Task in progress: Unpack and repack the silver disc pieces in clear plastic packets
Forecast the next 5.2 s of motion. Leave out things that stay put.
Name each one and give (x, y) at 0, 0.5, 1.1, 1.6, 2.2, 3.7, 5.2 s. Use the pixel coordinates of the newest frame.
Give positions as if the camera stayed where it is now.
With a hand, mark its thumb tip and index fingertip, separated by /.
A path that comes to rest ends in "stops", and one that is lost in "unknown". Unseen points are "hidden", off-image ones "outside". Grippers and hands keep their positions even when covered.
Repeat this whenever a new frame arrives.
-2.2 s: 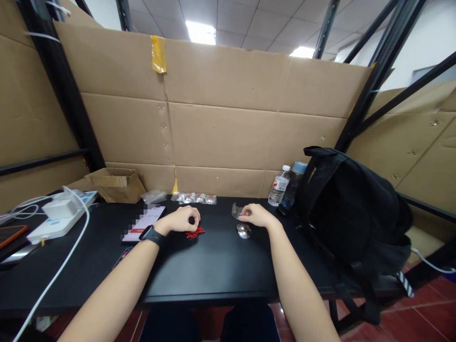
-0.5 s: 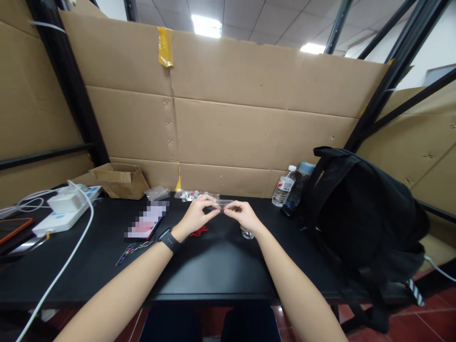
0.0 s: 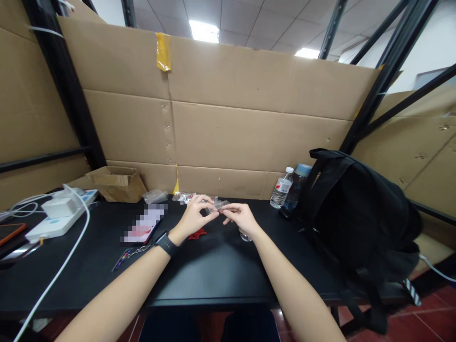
clear plastic packet: (219, 206) (216, 204) (170, 179) (160, 196) (151, 199) hidden hidden
clear plastic packet: (213, 201) (213, 201) (213, 201) (213, 201) (213, 201) (224, 218) (229, 209)
left hand: (218, 213)/(216, 211) (214, 211)/(213, 212) (168, 182)/(167, 182) (155, 194)/(153, 199) (184, 201)/(186, 192) (219, 217)/(223, 217) (220, 205)/(221, 203)
right hand: (223, 211)/(221, 210) (221, 216)/(219, 210) (224, 215)/(223, 206) (222, 219)/(220, 212) (226, 218)/(223, 211) (229, 222)/(227, 220) (237, 201)/(235, 202)

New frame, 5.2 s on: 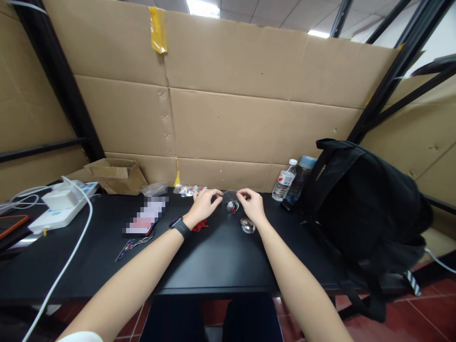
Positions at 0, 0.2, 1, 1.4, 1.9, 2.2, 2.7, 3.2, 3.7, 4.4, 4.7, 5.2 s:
clear plastic packet: (231, 201) (231, 198) (227, 197) (228, 195) (157, 172) (161, 185) (160, 186) (156, 185) stops
silver disc: (232, 206) (234, 203) (234, 203) (234, 203) (234, 203) (234, 203) (233, 204) (233, 205) (234, 203) (227, 205) (229, 207) (246, 218)
small red plastic piece: hidden hidden hidden hidden hidden hidden hidden hidden (230, 204) (222, 205) (216, 208) (197, 219)
left hand: (222, 197)/(223, 196) (223, 197)/(224, 194) (219, 193)/(220, 194) (221, 201)/(222, 202) (158, 177)/(159, 176) (167, 188)/(158, 179) (165, 192)/(162, 184) (212, 200)/(213, 198) (219, 206)/(220, 206) (220, 209)/(220, 210) (211, 211)/(211, 212) (193, 217)/(195, 218)
right hand: (239, 194)/(237, 195) (240, 191)/(239, 192) (232, 202)/(234, 197) (232, 200)/(232, 196) (237, 198)/(237, 198) (238, 199)/(237, 199) (235, 206)/(233, 202) (235, 211)/(235, 208) (229, 210)/(230, 197) (222, 215)/(221, 199) (227, 215)/(221, 200) (248, 225)/(243, 213)

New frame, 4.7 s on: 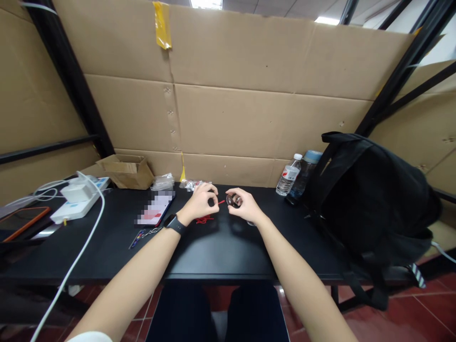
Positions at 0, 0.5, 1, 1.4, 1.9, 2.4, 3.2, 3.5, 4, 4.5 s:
silver disc: (234, 200) (250, 212) (251, 215) (251, 218) (250, 213) (249, 211) hidden hidden hidden hidden
silver disc: hidden (237, 200) (237, 200) (237, 200) (237, 200) (237, 200) (232, 203) (220, 204) (224, 207) (231, 203)
small red plastic piece: (221, 202) (203, 212) hidden hidden hidden hidden hidden hidden hidden hidden
small red plastic pieces: hidden (237, 201) (237, 201) (237, 201) (237, 201) (237, 201) (231, 203) (219, 204) (222, 207) (217, 197)
left hand: (216, 205)/(216, 206) (199, 211)/(200, 212) (204, 206)/(204, 207) (204, 206)/(205, 206) (206, 207)/(206, 207) (206, 207)/(206, 207) (210, 205)/(211, 206) (219, 202)/(221, 203) (223, 209)/(224, 208) (215, 195)/(216, 197)
right hand: (231, 208)/(226, 194) (252, 218)/(247, 207) (252, 221)/(247, 212) (254, 226)/(247, 215) (252, 222)/(247, 212) (252, 219)/(245, 208) (235, 204)/(229, 204) (224, 205)/(220, 207) (222, 208)/(220, 208) (233, 204)/(231, 203)

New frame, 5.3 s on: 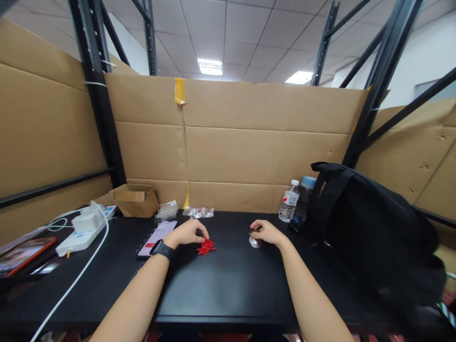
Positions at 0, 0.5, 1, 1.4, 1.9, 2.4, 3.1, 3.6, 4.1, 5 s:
clear plastic packet: (199, 213) (199, 213) (199, 213) (199, 213) (197, 212) (196, 213) (223, 228) (235, 235) (235, 229) (233, 216)
left hand: (204, 241)/(209, 240) (206, 232)/(207, 233) (203, 223)/(202, 211) (203, 222)/(200, 212) (200, 220)/(197, 217) (195, 213)/(194, 217) (219, 217)/(220, 220) (228, 231)/(230, 223) (228, 225)/(229, 221) (215, 224)/(225, 211)
right hand: (252, 235)/(251, 229) (252, 236)/(253, 232) (251, 235)/(252, 226) (255, 246)/(250, 234) (256, 247)/(250, 236) (256, 248)/(250, 237) (239, 230)/(238, 221) (240, 223)/(238, 225) (242, 219)/(239, 220) (240, 220)/(240, 214)

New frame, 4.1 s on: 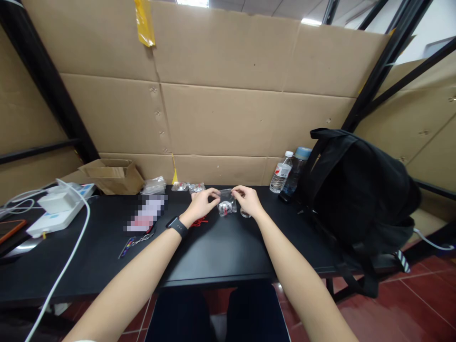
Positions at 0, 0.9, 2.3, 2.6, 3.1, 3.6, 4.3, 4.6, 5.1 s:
clear plastic packet: (227, 202) (225, 189) (157, 183) (161, 182) (155, 183) stops
silver disc: (224, 207) (223, 205) (223, 205) (223, 204) (223, 192) (222, 196) (234, 199) (245, 203) (246, 211)
small red plastic piece: hidden hidden hidden hidden (221, 193) (218, 200) (212, 208) (208, 212) hidden
left hand: (220, 199)/(221, 195) (206, 198)/(216, 185) (165, 192)/(160, 186) (168, 187)/(164, 176) (215, 198)/(216, 194) (217, 200)/(217, 199) (209, 206)/(208, 206) (205, 211)/(203, 212) (203, 212)/(201, 213)
right hand: (234, 192)/(231, 193) (232, 193)/(232, 187) (228, 204)/(226, 200) (221, 211)/(219, 201) (222, 195)/(223, 189) (219, 201)/(219, 191) (232, 206)/(228, 195) (246, 210)/(240, 201) (242, 211)/(240, 203)

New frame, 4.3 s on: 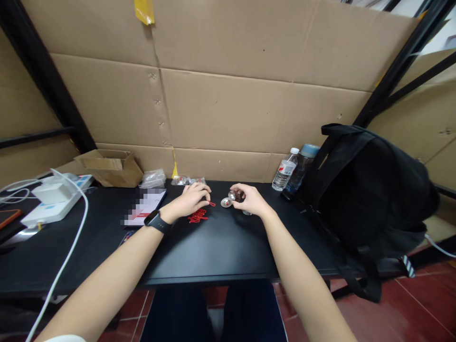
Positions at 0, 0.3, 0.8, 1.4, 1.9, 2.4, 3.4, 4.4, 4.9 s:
clear plastic packet: (198, 181) (198, 181) (198, 181) (198, 181) (198, 181) (198, 181) (198, 183) (219, 199) (223, 198)
silver disc: (236, 196) (247, 200) (247, 209) hidden hidden (248, 210) hidden hidden hidden
silver disc: (226, 202) (226, 202) (226, 202) (222, 205) (221, 209) (237, 203) (248, 209) stops
nested silver discs: hidden hidden hidden hidden hidden hidden (200, 183) (219, 199) (225, 197)
small red plastic pieces: (226, 202) (226, 202) (226, 202) (222, 211) (220, 212) (207, 210) hidden hidden hidden
left hand: (209, 202)/(209, 202) (205, 207)/(203, 208) (203, 208)/(200, 209) (214, 202)/(218, 202) (218, 207)/(217, 208) (208, 207)/(205, 207) (202, 191)/(202, 183) (212, 205)/(219, 197) (213, 204)/(214, 201)
right hand: (233, 203)/(230, 191) (247, 208)/(242, 198) (243, 208)/(241, 200) (224, 204)/(222, 202) (223, 209)/(221, 208) (238, 198)/(235, 196) (247, 199)/(246, 198) (226, 205)/(223, 201) (230, 195)/(230, 197)

